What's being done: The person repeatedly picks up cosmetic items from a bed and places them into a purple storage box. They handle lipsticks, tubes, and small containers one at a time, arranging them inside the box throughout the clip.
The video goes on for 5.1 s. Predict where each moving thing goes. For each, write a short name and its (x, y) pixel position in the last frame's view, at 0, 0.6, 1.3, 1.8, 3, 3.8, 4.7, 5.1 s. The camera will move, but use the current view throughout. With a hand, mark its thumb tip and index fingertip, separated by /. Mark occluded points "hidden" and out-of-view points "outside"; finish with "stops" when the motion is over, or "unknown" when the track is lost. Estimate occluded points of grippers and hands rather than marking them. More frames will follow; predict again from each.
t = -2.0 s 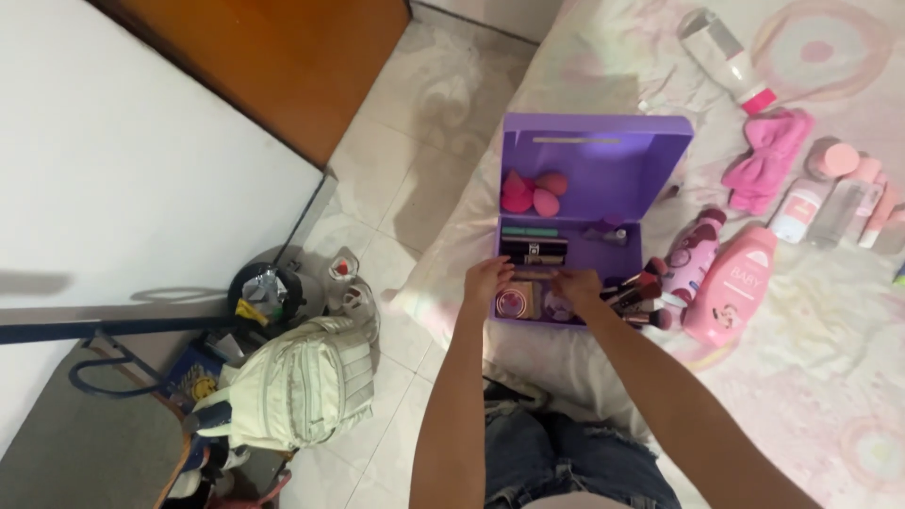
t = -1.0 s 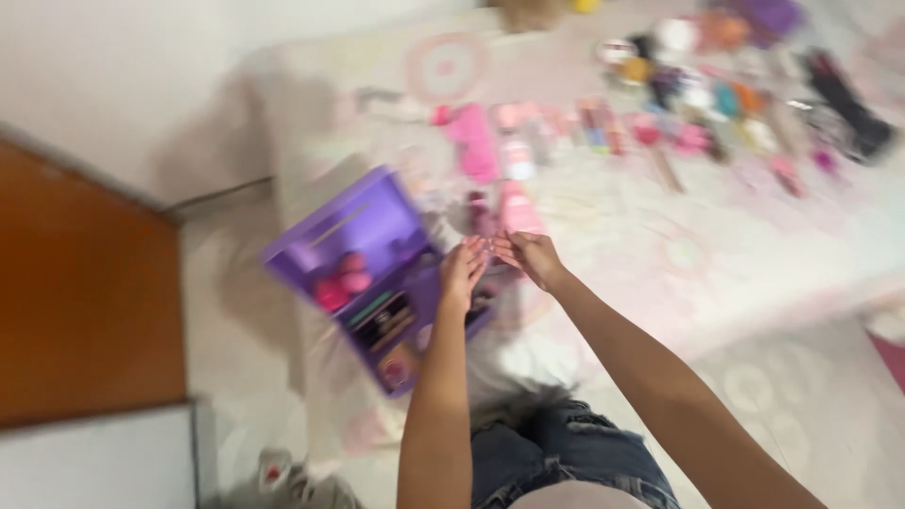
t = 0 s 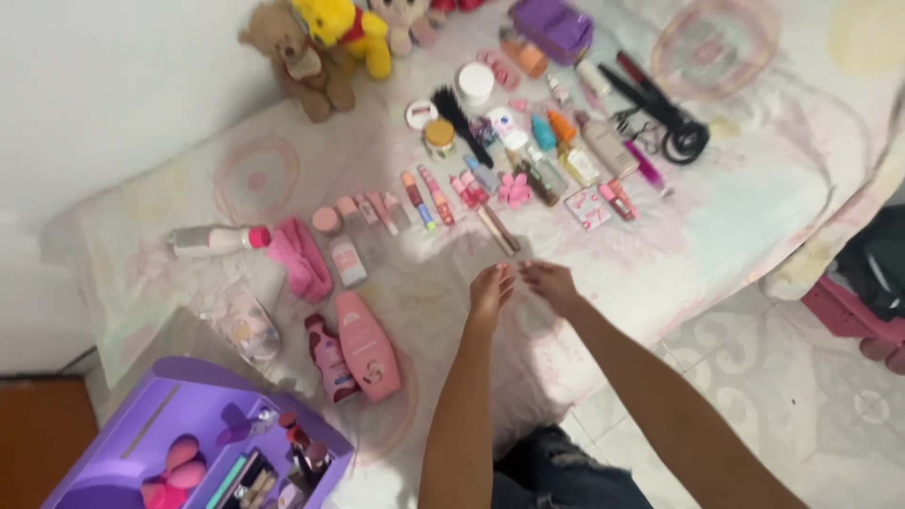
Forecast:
slim rose-gold makeup pencil: (502, 228) (502, 228) (518, 238) (385, 282) outside outside outside outside
left hand: (499, 267)/(505, 268) (518, 262)/(521, 262) (513, 266)/(502, 272) (335, 280)/(332, 267) outside outside outside outside
right hand: (529, 262)/(522, 263) (525, 251)/(526, 256) (530, 251)/(528, 259) (422, 287)/(417, 281) outside outside/(277, 506) outside/(280, 507) outside

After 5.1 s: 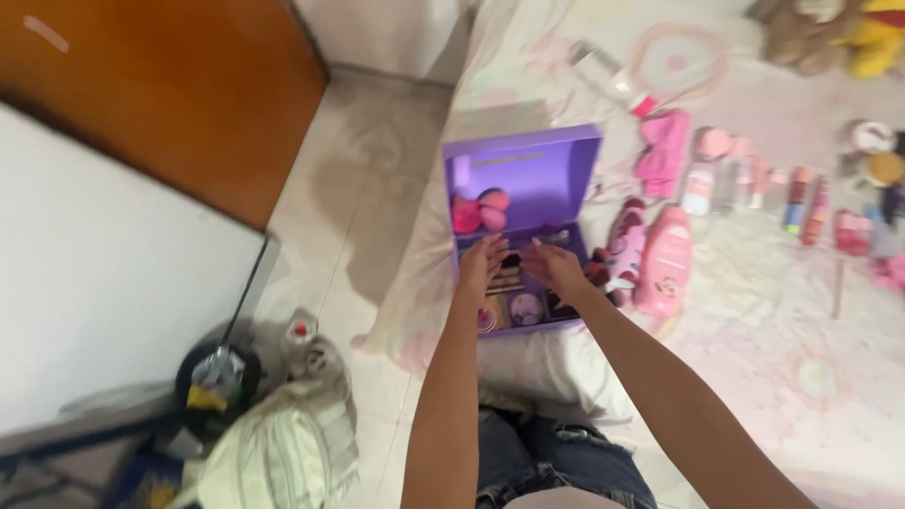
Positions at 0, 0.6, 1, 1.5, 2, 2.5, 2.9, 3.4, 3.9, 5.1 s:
pale pink makeup pen: (839, 288) (839, 288) (839, 288) (839, 288) (839, 288) (839, 288) (818, 291) (830, 293) (744, 320) (511, 355)
left hand: (489, 240)/(502, 237) (746, 272)/(803, 279) outside outside outside (852, 292)/(844, 289) (823, 311)/(812, 306) (844, 317)/(833, 314) (773, 330)/(759, 329) (487, 385)/(474, 369)
right hand: (536, 240)/(529, 247) outside/(883, 322) outside outside outside (890, 329)/(871, 319) (854, 321)/(837, 310) (853, 322)/(842, 310) (788, 342)/(775, 323) (560, 354)/(551, 343)

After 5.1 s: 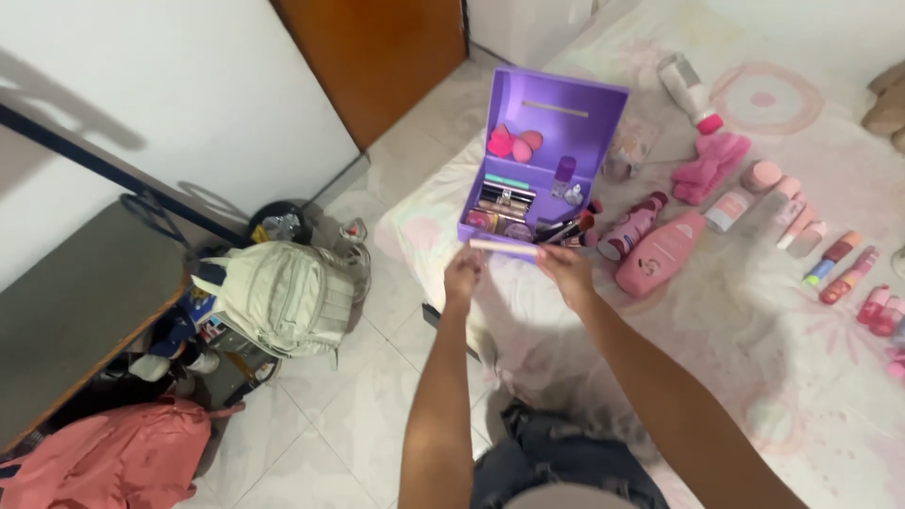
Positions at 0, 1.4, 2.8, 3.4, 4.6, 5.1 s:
pale pink makeup pen: (505, 247) (488, 234) (491, 224) (495, 214) hidden hidden
left hand: (475, 263)/(472, 250) (476, 222)/(473, 225) (477, 221)/(485, 217) (484, 211)/(492, 209) outside outside
right hand: (543, 255)/(541, 249) (503, 240)/(512, 241) (502, 222)/(510, 222) (506, 217)/(513, 216) outside outside

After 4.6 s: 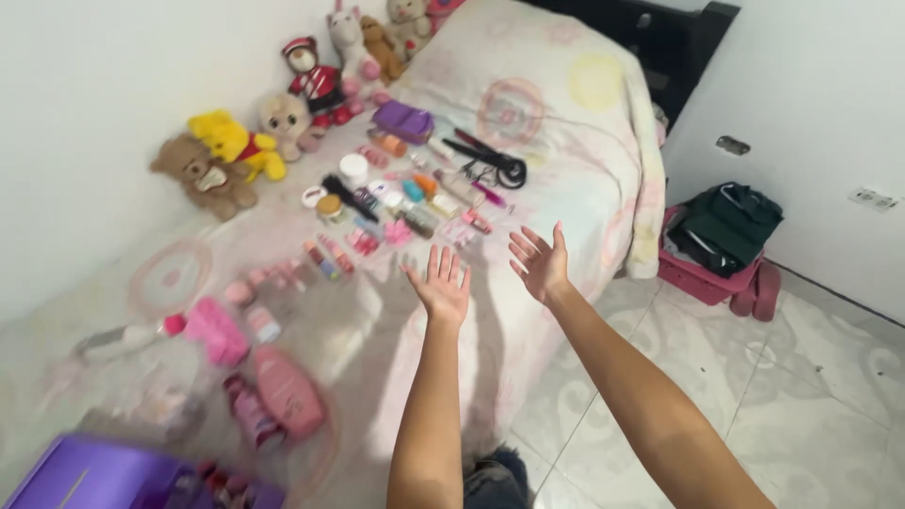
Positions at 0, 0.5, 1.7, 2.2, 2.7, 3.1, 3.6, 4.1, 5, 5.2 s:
peach-pink cosmetic tube: hidden (485, 196) (475, 226) (386, 279) outside outside outside outside outside outside
left hand: (402, 265)/(435, 241) (432, 207)/(460, 197) (470, 232)/(469, 230) (388, 299)/(381, 296) outside outside outside outside (174, 462)/(200, 433) (195, 382)/(234, 345)
right hand: (560, 221)/(522, 225) (555, 175)/(531, 184) (475, 232)/(473, 231) (390, 281)/(380, 282) outside outside outside outside (197, 420)/(193, 438) (284, 298)/(263, 320)

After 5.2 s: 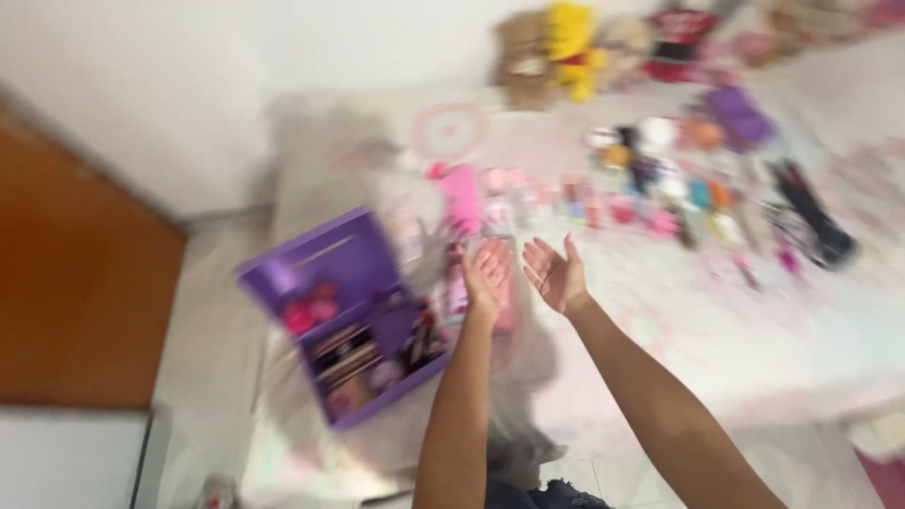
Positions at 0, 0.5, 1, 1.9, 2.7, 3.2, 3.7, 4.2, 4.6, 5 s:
lip gloss with pink cap: (745, 270) (745, 270) (745, 270) (745, 270) (743, 274) (729, 240) (526, 384) (373, 468) (320, 393) (300, 366)
left hand: (460, 250)/(494, 240) (687, 278)/(717, 277) (756, 259)/(784, 267) (713, 293)/(713, 299) (707, 288)/(704, 287) (672, 247)/(664, 244) (476, 383)/(467, 380) (348, 474)/(339, 465) (319, 395)/(315, 394) (313, 372)/(305, 369)
right hand: (569, 235)/(533, 239) (886, 322)/(811, 300) outside/(868, 303) (736, 310)/(727, 299) (724, 297)/(733, 293) (717, 251)/(709, 242) (536, 357)/(521, 347) (397, 426)/(391, 417) (353, 365)/(351, 364) (334, 347)/(335, 347)

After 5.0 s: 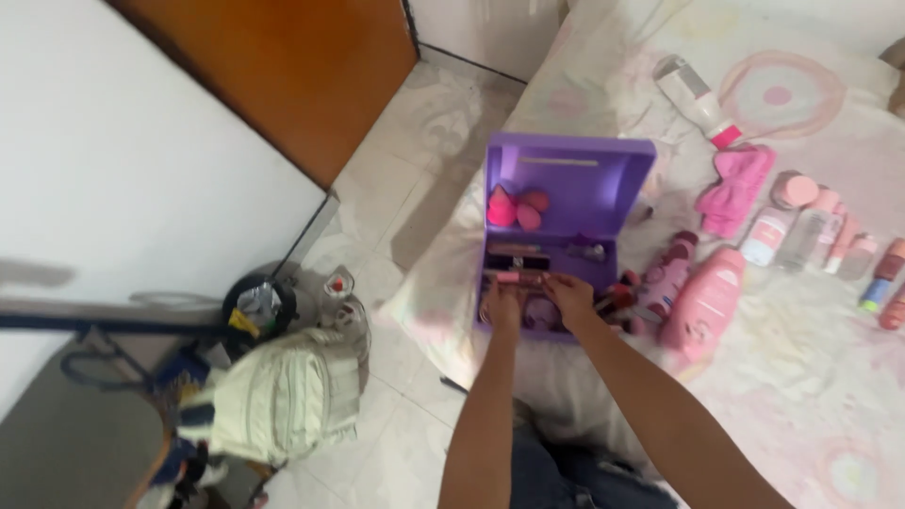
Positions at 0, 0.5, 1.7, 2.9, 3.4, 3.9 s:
lip gloss with pink cap: (519, 279) (504, 263) hidden hidden hidden hidden
left hand: (511, 283)/(504, 274) (511, 287)/(499, 275) (789, 375)/(805, 372) outside outside outside
right hand: (546, 276)/(545, 275) (529, 269)/(531, 273) outside outside outside outside

